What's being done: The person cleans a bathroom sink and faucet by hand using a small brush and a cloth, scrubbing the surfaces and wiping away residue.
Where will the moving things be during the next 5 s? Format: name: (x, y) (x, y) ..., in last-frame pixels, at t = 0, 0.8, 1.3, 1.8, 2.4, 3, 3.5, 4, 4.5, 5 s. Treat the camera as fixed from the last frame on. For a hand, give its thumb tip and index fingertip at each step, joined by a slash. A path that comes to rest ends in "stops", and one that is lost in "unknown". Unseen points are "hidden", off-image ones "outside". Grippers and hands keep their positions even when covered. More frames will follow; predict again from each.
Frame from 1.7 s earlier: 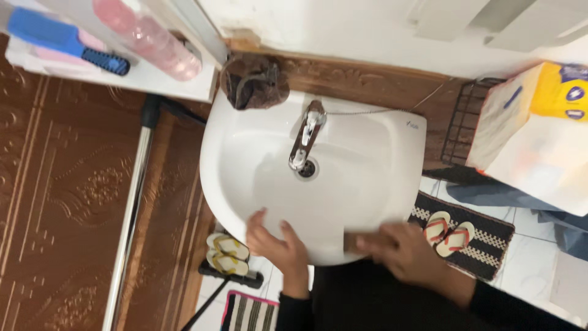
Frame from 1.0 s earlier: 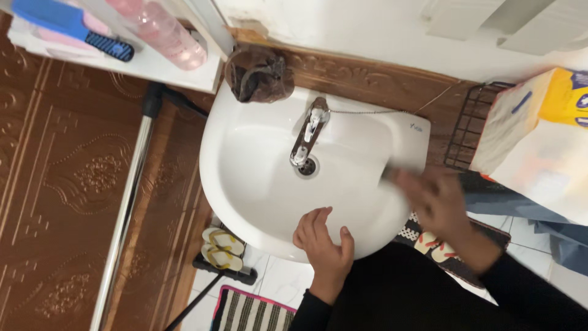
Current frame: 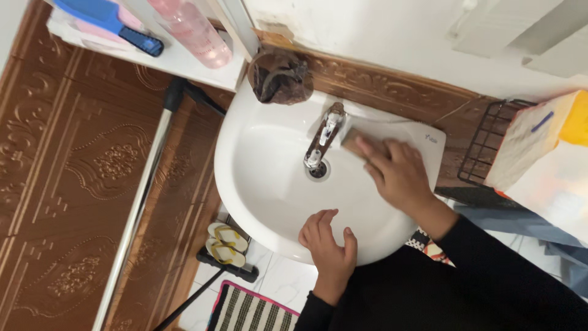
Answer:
wooden scrub brush: (362, 144) (342, 158) (345, 151) (340, 151) (343, 143) (339, 148) (351, 129) (345, 136) (320, 187) (292, 160)
left hand: (348, 230)/(335, 211) (319, 167)/(316, 143) (311, 175)/(308, 151) (313, 177)/(309, 152) (308, 181)/(310, 152) (307, 188)/(312, 152) (307, 189)/(313, 153) (308, 190)/(314, 153) (281, 200)/(275, 173) (297, 164)/(285, 147)
right hand: (366, 168)/(359, 140) (352, 168)/(326, 159) (359, 162)/(339, 153) (347, 162)/(327, 157) (341, 144)/(352, 126) (336, 147)/(359, 126) (343, 136)/(366, 119) (334, 152)/(359, 128) (321, 215)/(322, 177) (326, 204)/(322, 189)

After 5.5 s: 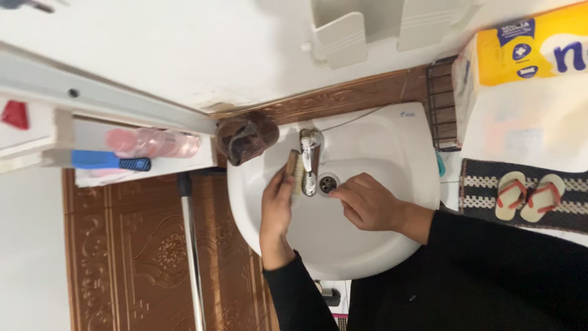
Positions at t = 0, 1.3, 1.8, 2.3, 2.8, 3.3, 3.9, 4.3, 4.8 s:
wooden scrub brush: (294, 173) (300, 154) (315, 185) (337, 168) (322, 165) (365, 161) (370, 212) (372, 166) (398, 175)
left hand: (291, 171)/(288, 157) (318, 170)/(292, 145) (335, 195)/(296, 173) (329, 206)/(320, 188) (319, 212)/(292, 197) (321, 213)/(291, 196) (321, 219)/(289, 200) (327, 232)/(310, 215) (389, 230)/(378, 208)
right hand: (345, 198)/(332, 192) (338, 188)/(329, 178) (342, 204)/(338, 168) (336, 196)/(340, 146) (332, 187)/(326, 147) (386, 173)/(363, 149) (384, 215)/(357, 200) (389, 195)/(368, 173) (405, 203)/(397, 174)

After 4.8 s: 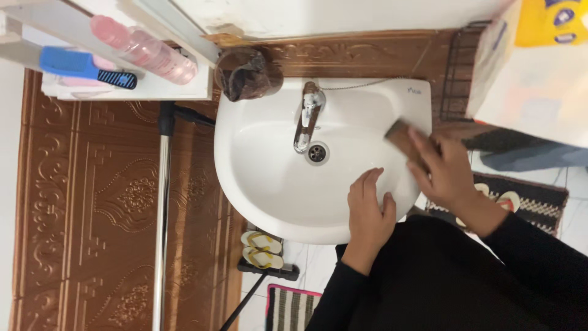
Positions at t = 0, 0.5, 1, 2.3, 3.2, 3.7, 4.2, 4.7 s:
wooden scrub brush: (406, 141) (439, 132) (439, 150) (349, 164) (266, 115) (237, 137) (321, 158) (313, 150)
chrome faucet handle: (310, 106) (310, 106) (310, 106) (310, 106) (310, 106) (309, 103) (308, 100) (318, 86)
left hand: (387, 195)/(380, 170) (425, 185)/(417, 158) (430, 185)/(425, 161) (330, 187)/(326, 176) (268, 122)/(250, 114) (236, 142)/(211, 133) (314, 156)/(310, 141) (321, 155)/(304, 135)
right hand: (407, 171)/(406, 138) (440, 159)/(455, 126) (456, 155)/(462, 127) (360, 194)/(352, 168) (309, 193)/(298, 166) (301, 129)/(292, 105) (311, 123)/(305, 116) (335, 98)/(322, 98)

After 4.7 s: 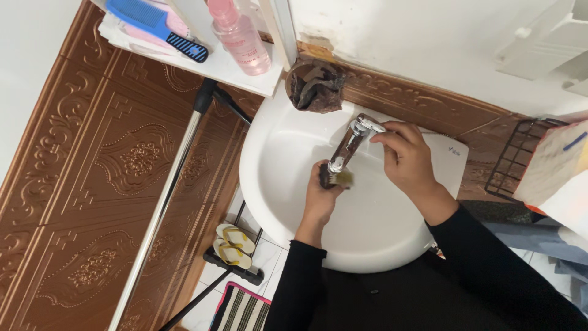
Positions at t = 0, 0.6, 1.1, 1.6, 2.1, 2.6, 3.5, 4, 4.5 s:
wooden scrub brush: (334, 177) (323, 171) (296, 176) (319, 199) (286, 143) (306, 96) stops
brown cloth: (316, 87) (316, 87) (316, 87) (299, 87) (366, 111) (390, 183) (392, 155) (415, 152) (385, 149)
chrome faucet handle: (370, 125) (367, 126) (356, 139) stops
left hand: (344, 186)/(333, 162) (340, 179)/(327, 156) (317, 177)/(289, 161) (329, 211)/(311, 188) (301, 154)/(265, 125) (332, 106)/(282, 83) (359, 200)/(360, 186) (370, 196)/(374, 183) (375, 198)/(367, 167)
right hand: (386, 142)/(375, 139) (382, 146)/(378, 129) (350, 166)/(342, 151) (301, 108)/(296, 94) (400, 99)/(399, 92) (414, 164)/(413, 160) (387, 176)/(397, 145) (411, 179)/(402, 150) (391, 173)/(378, 147)

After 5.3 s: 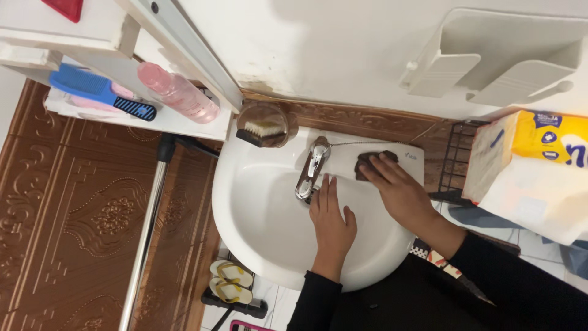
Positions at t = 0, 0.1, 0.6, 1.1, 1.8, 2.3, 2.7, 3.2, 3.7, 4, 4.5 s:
brown cloth: (374, 165) (365, 154) (310, 155) (313, 143) (322, 166) (313, 166) (315, 184) (321, 162) (326, 190) (323, 183) (336, 183)
left hand: (346, 210)/(332, 179) (347, 210)/(333, 179) (315, 180)/(307, 174) (311, 180)/(313, 173) (312, 183)/(312, 177) (313, 181)/(314, 175) (314, 183)/(315, 179) (313, 183)/(309, 176) (314, 187)/(306, 176) (312, 185)/(304, 176) (316, 183)/(313, 176)
right hand: (380, 183)/(360, 164) (371, 180)/(355, 158) (320, 172)/(307, 164) (319, 160)/(316, 153) (317, 181)/(311, 174) (312, 181)/(309, 161) (314, 183)/(308, 175) (315, 165)/(311, 156) (317, 173)/(315, 165) (319, 166)/(316, 158) (330, 161)/(335, 160)

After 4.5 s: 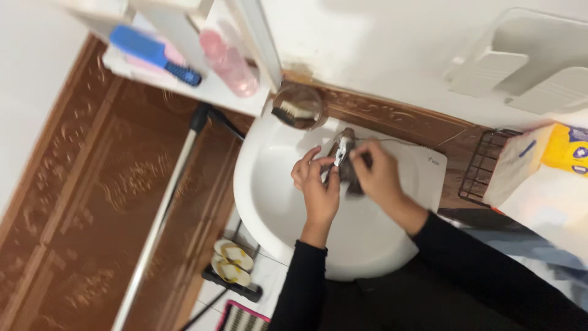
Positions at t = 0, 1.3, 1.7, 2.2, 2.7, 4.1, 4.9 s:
brown cloth: (356, 173) (355, 187) (356, 161) (355, 160) (349, 174) (348, 183) (304, 200)
left hand: (336, 171)/(335, 163) (337, 183)/(329, 163) (337, 181)/(330, 162) (335, 184)/(328, 161) (328, 183)/(319, 170) (315, 203)/(310, 175) (309, 200)/(294, 185)
right hand: (353, 151)/(358, 151) (356, 171)/(349, 166) (356, 143)/(358, 143) (351, 156)/(352, 146) (344, 162)/(345, 154) (346, 190)/(339, 184) (342, 212)/(342, 185)

